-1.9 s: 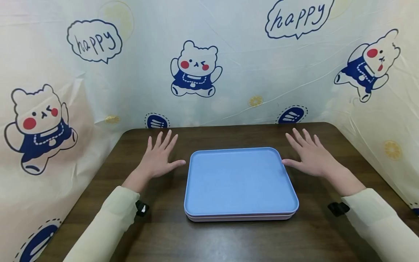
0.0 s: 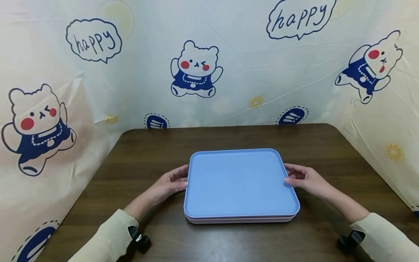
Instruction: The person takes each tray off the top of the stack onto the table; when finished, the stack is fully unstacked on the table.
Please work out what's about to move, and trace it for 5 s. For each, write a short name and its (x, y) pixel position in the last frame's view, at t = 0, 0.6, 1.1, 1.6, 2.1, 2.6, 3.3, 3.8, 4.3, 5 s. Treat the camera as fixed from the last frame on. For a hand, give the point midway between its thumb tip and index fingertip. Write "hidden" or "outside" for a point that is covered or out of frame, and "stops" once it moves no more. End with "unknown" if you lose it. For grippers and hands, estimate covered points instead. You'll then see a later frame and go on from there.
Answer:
blue plastic tray: (240, 181) (240, 180) (241, 178) (242, 176) (243, 172) (242, 146) (237, 132) stops
right hand: (279, 172) (278, 171) (280, 165) (280, 160) (281, 156) (280, 139) (270, 126) (265, 128) (266, 128) (266, 133)

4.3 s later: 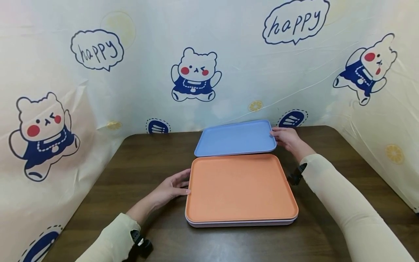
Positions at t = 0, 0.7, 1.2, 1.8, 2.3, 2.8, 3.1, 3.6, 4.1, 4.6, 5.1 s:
right hand: (265, 131) (266, 136) (265, 142) (265, 146) (264, 148) (269, 147) (272, 148) (275, 155) (277, 166) (276, 172) (275, 173)

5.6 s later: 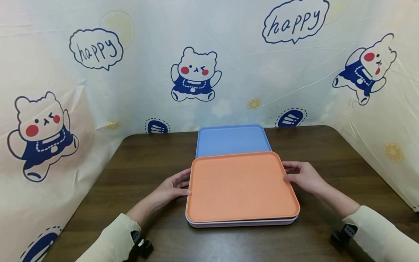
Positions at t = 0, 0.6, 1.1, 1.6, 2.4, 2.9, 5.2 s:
orange plastic tray: (240, 185) (242, 184) (243, 182) (243, 181) (245, 178) (250, 174) (313, 138)
right hand: (276, 171) (277, 166) (281, 170) (283, 175) (288, 170) (293, 164) (353, 140)

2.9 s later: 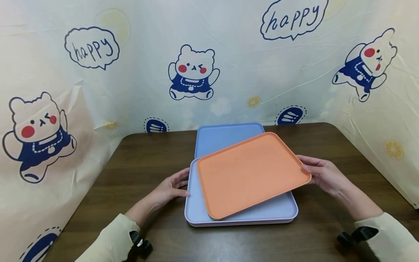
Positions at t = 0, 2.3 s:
orange plastic tray: (249, 173) (312, 135)
right hand: (293, 162) (353, 137)

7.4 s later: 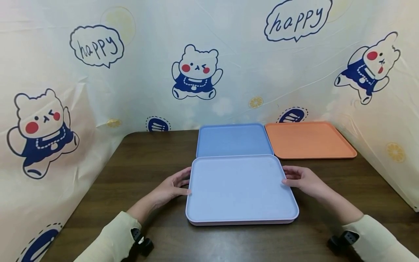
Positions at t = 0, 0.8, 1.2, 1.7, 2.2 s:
right hand: (276, 175) (275, 177) (276, 175) (278, 170) (277, 165)

